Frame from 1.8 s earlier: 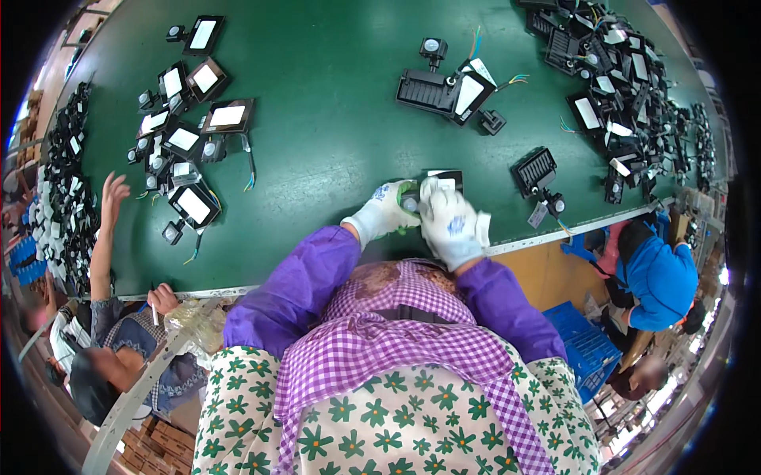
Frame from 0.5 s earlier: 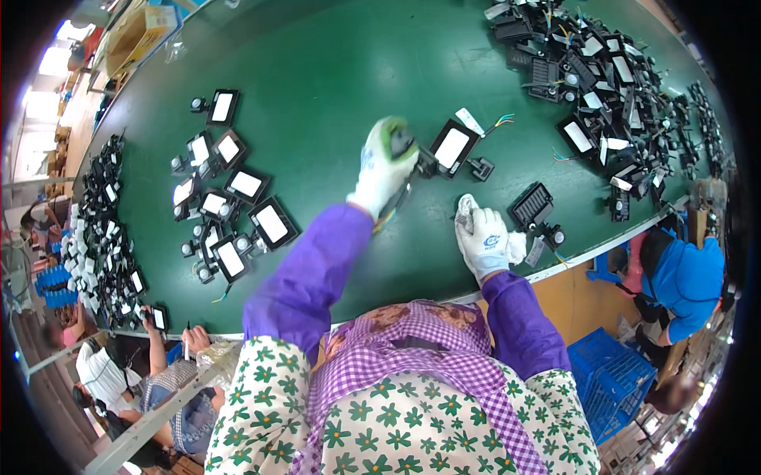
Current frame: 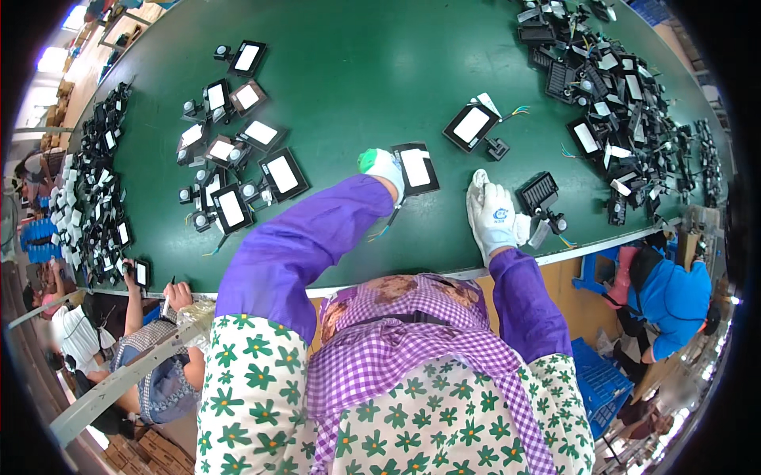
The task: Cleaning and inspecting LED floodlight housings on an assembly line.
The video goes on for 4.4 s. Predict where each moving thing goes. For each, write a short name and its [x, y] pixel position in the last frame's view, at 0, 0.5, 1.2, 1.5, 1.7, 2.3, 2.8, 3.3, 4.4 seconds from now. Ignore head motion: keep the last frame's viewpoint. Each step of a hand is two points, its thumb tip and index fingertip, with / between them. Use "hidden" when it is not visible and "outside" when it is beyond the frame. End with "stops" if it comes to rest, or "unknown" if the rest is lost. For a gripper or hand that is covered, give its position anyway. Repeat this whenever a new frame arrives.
white wiping cloth: [497, 214] [487, 210] [448, 214] [433, 220] [444, 190] [444, 216] [445, 197] [452, 206] [483, 228]
black floodlight with sensor: [415, 167] [431, 197] [427, 199] [425, 201] [429, 205] [427, 202] [428, 207] [422, 210] [324, 142]
left hand: [385, 189]/[382, 183] [420, 226]/[410, 202] [421, 231]/[411, 185] [420, 233]/[412, 188] [421, 231]/[413, 187] [423, 231]/[413, 185] [420, 232]/[416, 188] [424, 231]/[416, 185] [297, 168]/[279, 132]
right hand: [475, 200]/[486, 190] [486, 197]/[494, 191] [439, 187]/[448, 183] [425, 183]/[427, 177] [434, 152]/[436, 153] [434, 178]/[441, 170] [432, 171]/[438, 164] [428, 193]/[431, 182] [481, 208]/[492, 202]

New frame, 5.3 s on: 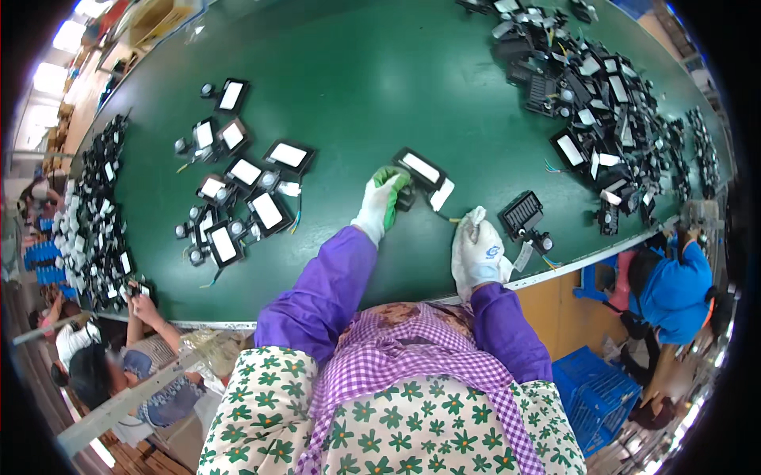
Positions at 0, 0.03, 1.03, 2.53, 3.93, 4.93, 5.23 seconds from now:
white wiping cloth: [464, 247] [464, 250] [412, 247] [418, 255] [439, 270] [446, 260] [467, 271]
black floodlight with sensor: [420, 167] [419, 177] [404, 226] [410, 226] [418, 230] stops
left hand: [402, 176]/[403, 174] [398, 183]/[400, 181] [381, 225]/[378, 208] [405, 260]/[403, 217] [410, 258]/[401, 218] stops
right hand: [463, 231]/[473, 227] [467, 230]/[476, 227] [412, 210]/[424, 208] [405, 237]/[408, 221] [436, 249]/[443, 244] [447, 233]/[457, 232] [481, 234]/[482, 236]

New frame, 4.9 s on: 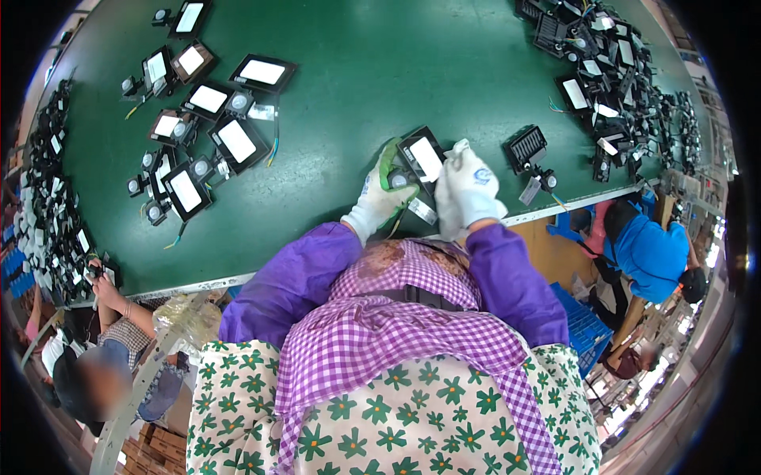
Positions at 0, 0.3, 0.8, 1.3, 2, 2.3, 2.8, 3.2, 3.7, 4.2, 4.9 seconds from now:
white wiping cloth: [449, 190] [467, 202] [453, 205] [451, 207] [463, 207] [458, 204] [453, 189] [452, 186] [457, 190] [463, 195] [463, 195]
blue utility knife: hidden [493, 170] [450, 180] [452, 177] [472, 190] [467, 187] [460, 192] [457, 191] [456, 182] [463, 180] [433, 144]
right hand: [452, 161]/[459, 161] [483, 165]/[481, 167] [443, 184]/[444, 177] [440, 184]/[445, 180] [469, 177]/[467, 173] [465, 173]/[463, 170] [460, 171]/[458, 173] [451, 169]/[442, 179] [451, 163]/[447, 170] [454, 158]/[452, 168] [420, 123]/[423, 135]

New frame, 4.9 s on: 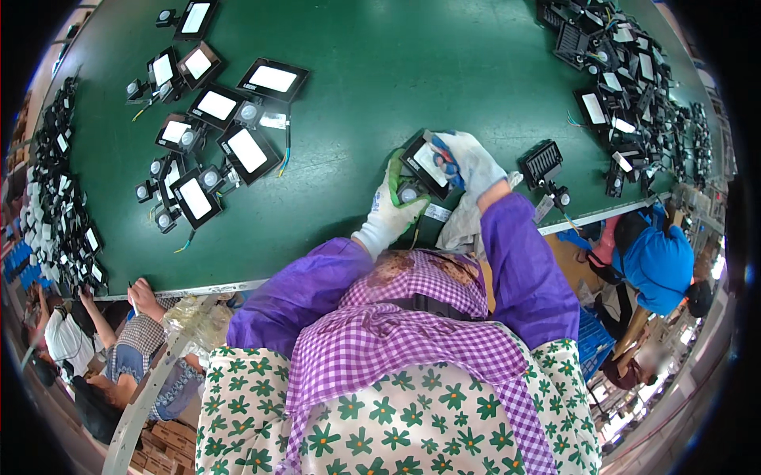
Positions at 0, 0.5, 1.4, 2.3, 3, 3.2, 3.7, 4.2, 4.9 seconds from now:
white wiping cloth: [464, 223] [464, 223] [443, 147] [485, 226] [524, 239] [524, 245] [525, 239] [529, 216] [534, 213]
black floodlight with sensor: [429, 163] [433, 162] [422, 162] [334, 70] [223, 51] stops
black floodlight with sensor: [540, 160] [540, 160] [540, 160] [540, 160] [540, 160] [527, 155] [483, 140] [416, 133] [413, 140]
blue utility knife: [445, 158] [536, 191] hidden [485, 207] [508, 216] [508, 216] [506, 215] hidden hidden
left hand: [426, 202]/[400, 156] [421, 196]/[400, 150] [417, 195]/[406, 144] [317, 98]/[295, 77] [555, 173]/[560, 150] [541, 201]/[552, 193] [494, 149]/[495, 121] [387, 167]/[376, 149] [407, 174]/[393, 147]
right hand: [432, 136]/[435, 148] [519, 181]/[523, 181] [429, 120]/[434, 105] [471, 204]/[480, 203] [503, 215]/[515, 211] [497, 220]/[511, 215] [498, 216]/[514, 206] [500, 176]/[507, 164] [482, 200]/[492, 181]

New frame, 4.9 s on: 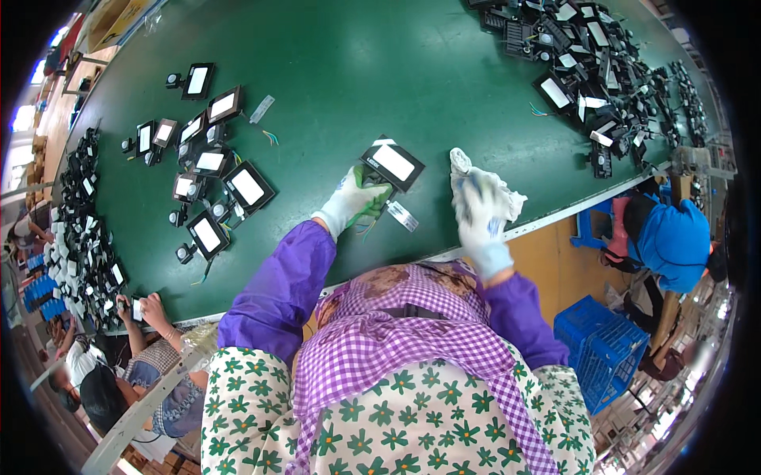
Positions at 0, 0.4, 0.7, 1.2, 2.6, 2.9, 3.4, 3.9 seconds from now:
white wiping cloth: [482, 188] [477, 193] [416, 203] [424, 193] [402, 193] [388, 168] [419, 210] [409, 171]
black floodlight with sensor: [394, 163] [400, 171] [393, 170] [396, 165] [383, 176] [381, 183] [399, 172] [392, 172]
left hand: [387, 192]/[376, 172] [398, 205]/[377, 168] [400, 208]/[374, 177] [401, 202]/[374, 166] [399, 206]/[377, 163] [397, 204]/[377, 165] [397, 208]/[376, 162] [391, 208]/[373, 164]
right hand: [460, 204]/[465, 183] [468, 180]/[479, 167] [405, 182]/[414, 170] [415, 157]/[425, 150] [381, 165]/[383, 154] [363, 147]/[369, 138] [410, 191]/[419, 183] [403, 139]/[412, 133]

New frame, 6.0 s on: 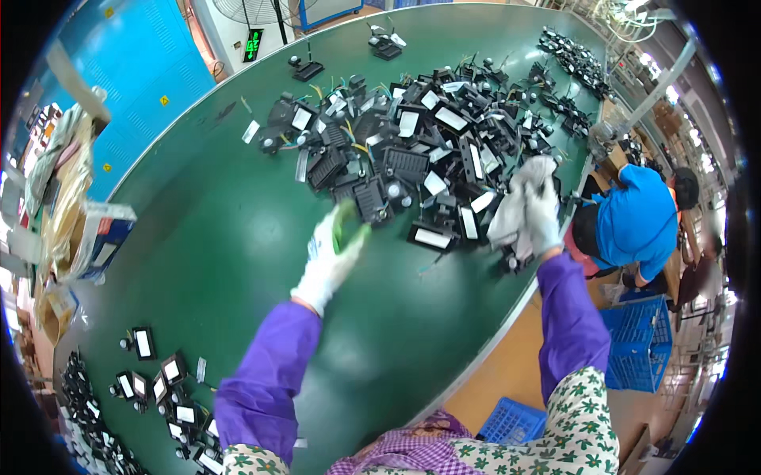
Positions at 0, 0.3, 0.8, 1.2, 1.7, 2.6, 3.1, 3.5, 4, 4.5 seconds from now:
white wiping cloth: [518, 204] [491, 121] [483, 130] [476, 136] [395, 170] [322, 296] [417, 316] [451, 418] [396, 434] [399, 412]
black floodlight with sensor: hidden hidden hidden hidden hidden [253, 415] [248, 419] [214, 413] [207, 409] [207, 409]
blue utility knife: hidden hidden hidden hidden hidden hidden hidden hidden [396, 419] [405, 394]
heap of black floodlights: [428, 148] [428, 148] [429, 184] [424, 205] [409, 252] [354, 339] [356, 332] [356, 332] [358, 327] [356, 312]
left hand: [365, 244]/[351, 218] [385, 120]/[372, 106] [407, 106]/[401, 100] [401, 148]/[397, 139] [368, 239]/[362, 215] [311, 375]/[300, 361] [283, 417]/[267, 401] [266, 420]/[251, 404] [371, 431]/[344, 409] [351, 426]/[328, 412]
right hand: [518, 200]/[524, 183] [500, 97]/[506, 91] [490, 126]/[481, 106] [458, 140]/[448, 126] [413, 181]/[397, 173] [329, 304]/[312, 291] [432, 278]/[431, 253] [463, 394]/[463, 374] [392, 414]/[391, 400] [401, 391]/[401, 375]

